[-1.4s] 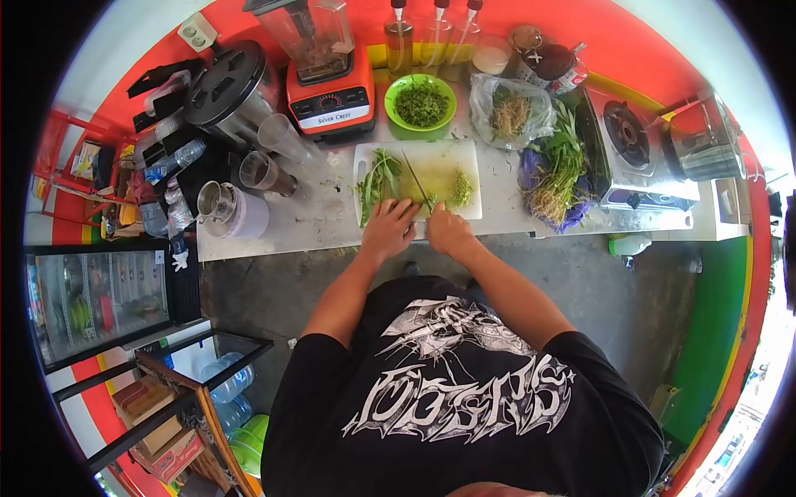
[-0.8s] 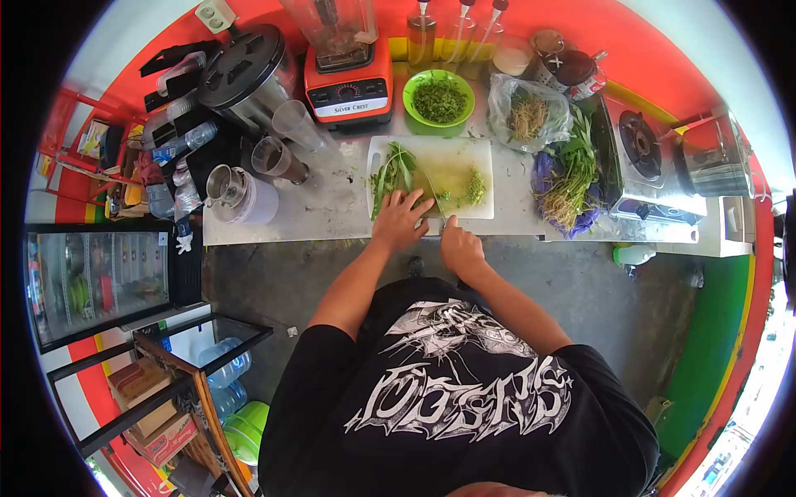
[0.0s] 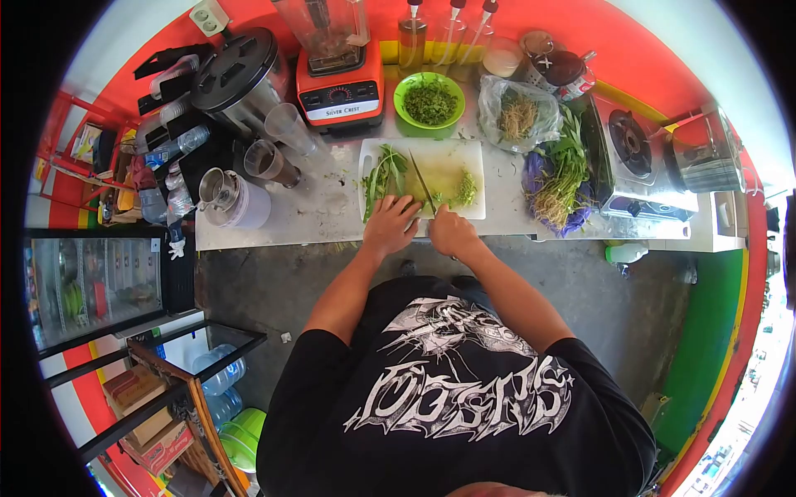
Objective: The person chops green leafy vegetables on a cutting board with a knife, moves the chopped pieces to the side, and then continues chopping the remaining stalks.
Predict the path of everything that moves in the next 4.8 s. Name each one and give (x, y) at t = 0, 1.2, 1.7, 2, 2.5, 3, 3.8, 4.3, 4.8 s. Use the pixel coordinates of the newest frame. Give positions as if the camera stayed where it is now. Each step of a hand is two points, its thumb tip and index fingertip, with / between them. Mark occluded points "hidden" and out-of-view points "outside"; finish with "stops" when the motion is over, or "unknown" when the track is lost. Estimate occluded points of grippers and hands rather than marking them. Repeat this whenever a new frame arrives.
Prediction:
kitchen knife: (425, 189) (456, 186) (443, 190) (454, 195) (453, 196) (443, 194) (439, 186) stops
left hand: (416, 218)/(418, 201) (434, 201)/(432, 197) (438, 202)/(437, 196) (435, 202)/(435, 195) (432, 193)/(430, 185) (434, 200)/(434, 193) stops
right hand: (432, 219)/(445, 214) (456, 218)/(469, 217) (450, 224)/(462, 221) (459, 228)/(471, 226) (459, 229)/(470, 227) (448, 225)/(460, 225) (443, 217)/(453, 216) stops

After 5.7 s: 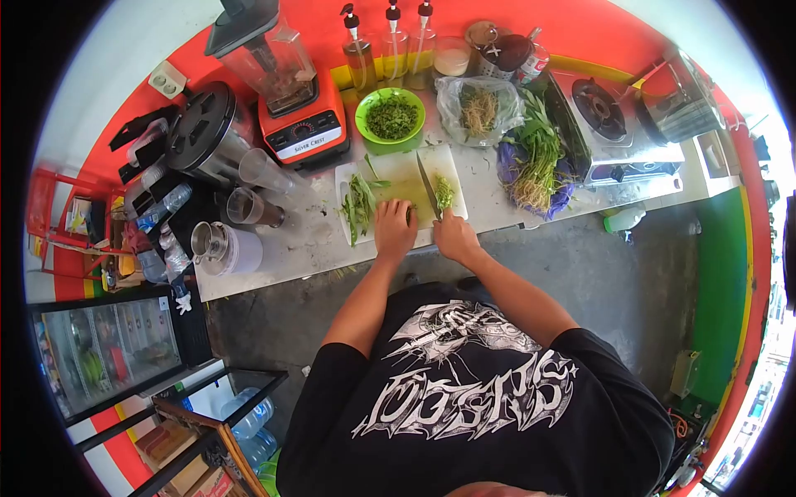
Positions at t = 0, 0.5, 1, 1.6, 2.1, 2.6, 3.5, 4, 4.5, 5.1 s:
kitchen knife: (432, 193) (419, 197) (418, 196) (413, 191) (415, 198) (414, 203) (411, 200) (410, 204) (411, 202) (426, 194)
right hand: (437, 220)/(448, 218) (429, 228)/(439, 224) (433, 232)/(439, 226) (428, 225)/(437, 216) (432, 231)/(438, 223) (423, 237)/(435, 229) (426, 236)/(432, 227) (425, 240)/(430, 230) (428, 234)/(432, 226) (429, 224)/(442, 221)

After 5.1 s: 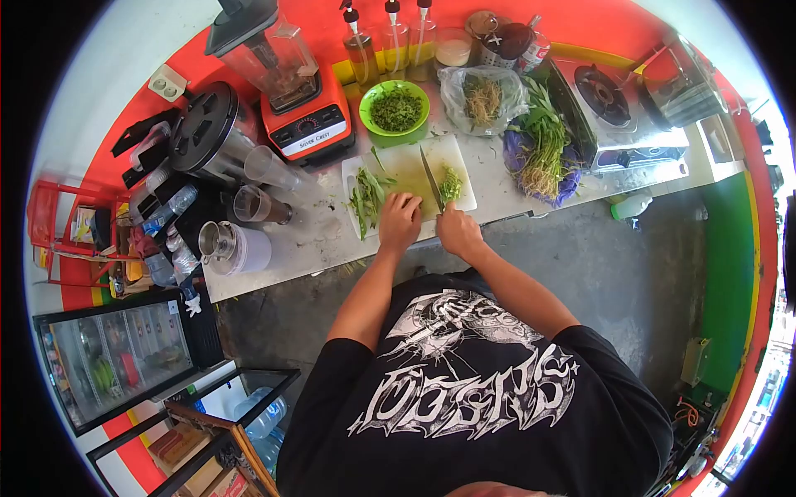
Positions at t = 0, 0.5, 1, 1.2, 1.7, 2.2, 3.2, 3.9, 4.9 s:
kitchen knife: (434, 185) (422, 191) (419, 197) (416, 191) (416, 188) (430, 187) (444, 207) (426, 198) (422, 187)
left hand: (419, 204)/(418, 196) (419, 203)/(417, 194) (417, 204)/(413, 196) (418, 205)/(415, 197) (415, 205)/(412, 199) (386, 184)/(383, 172) (383, 201)/(378, 197) (408, 215)/(409, 205) (409, 214)/(410, 203)
right hand: (439, 215)/(451, 211) (430, 219)/(442, 216) (434, 233)/(438, 225) (432, 222)/(437, 216) (428, 222)/(436, 216) (444, 214)/(453, 207) (459, 231)/(465, 228) (439, 222)/(449, 218) (434, 213)/(444, 204)

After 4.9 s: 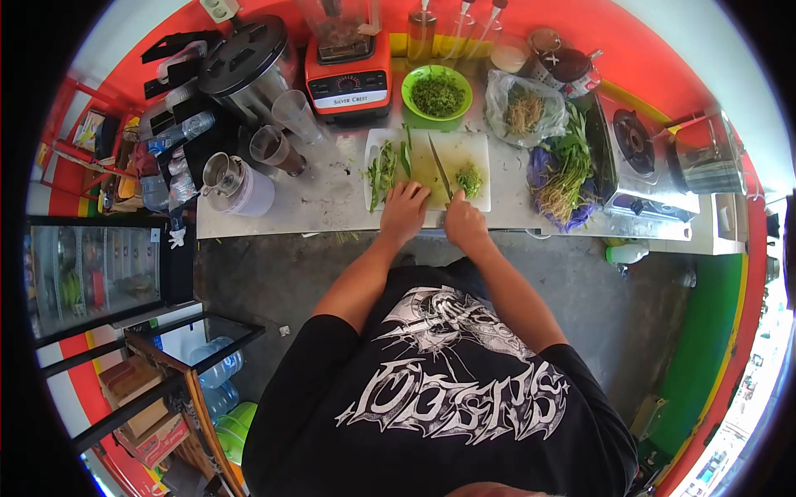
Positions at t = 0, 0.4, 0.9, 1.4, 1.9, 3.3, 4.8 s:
kitchen knife: (444, 176) (443, 177) (438, 179) (437, 177) (436, 181) (429, 177) (457, 191)
left hand: (424, 199)/(429, 188) (426, 197)/(428, 189) (425, 197)/(428, 188) (425, 197)/(428, 189) (426, 195)/(427, 188) (426, 196)/(425, 188) (412, 212)/(411, 210)
right hand: (450, 205)/(461, 199) (452, 212)/(459, 201) (449, 217)/(455, 203) (447, 220)/(454, 208) (443, 224)/(450, 211) (442, 211)/(447, 202) (467, 218)/(473, 214)

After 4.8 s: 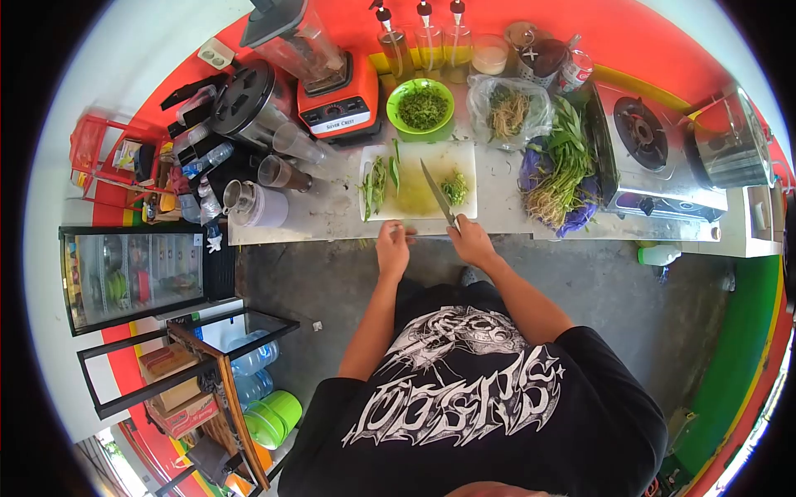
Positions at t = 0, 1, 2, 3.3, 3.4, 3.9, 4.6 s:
kitchen knife: (442, 200) (427, 190) (425, 189) (418, 184) stops
left hand: (398, 222)/(398, 220) (420, 202)/(420, 199) (408, 213)/(419, 200) (409, 205)/(414, 200) (410, 204)/(413, 200) (410, 203)/(412, 200) (403, 209)/(407, 204)
right hand: (450, 226)/(459, 221) (434, 220)/(446, 217) (434, 231)/(442, 217) (427, 225)/(435, 214) (428, 221)/(436, 209) (426, 227)/(434, 214) (422, 224)/(432, 214)

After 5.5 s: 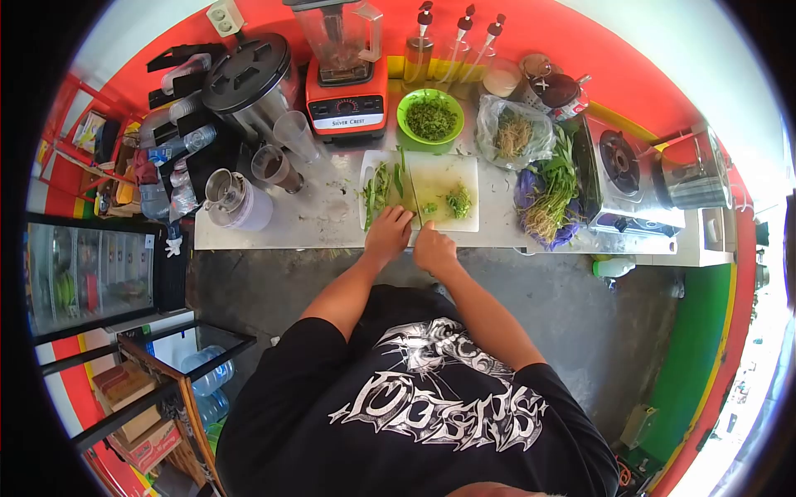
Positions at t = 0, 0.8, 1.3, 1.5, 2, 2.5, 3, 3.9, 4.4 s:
kitchen knife: (417, 203) (442, 198) (436, 201) (434, 202) (429, 201) (430, 199) (429, 204) (422, 201) (422, 199)
left hand: (409, 220)/(411, 213) (415, 215)/(414, 210) (422, 208)/(424, 208) (422, 213)/(425, 211) (418, 220)/(426, 214) stops
right hand: (422, 242)/(431, 229) (441, 223)/(450, 223) (436, 226)/(445, 230) (430, 233)/(442, 232) (431, 233)/(442, 231) (434, 228)/(445, 223) (432, 235)/(441, 232) (429, 235)/(437, 230) (426, 231)/(437, 227)

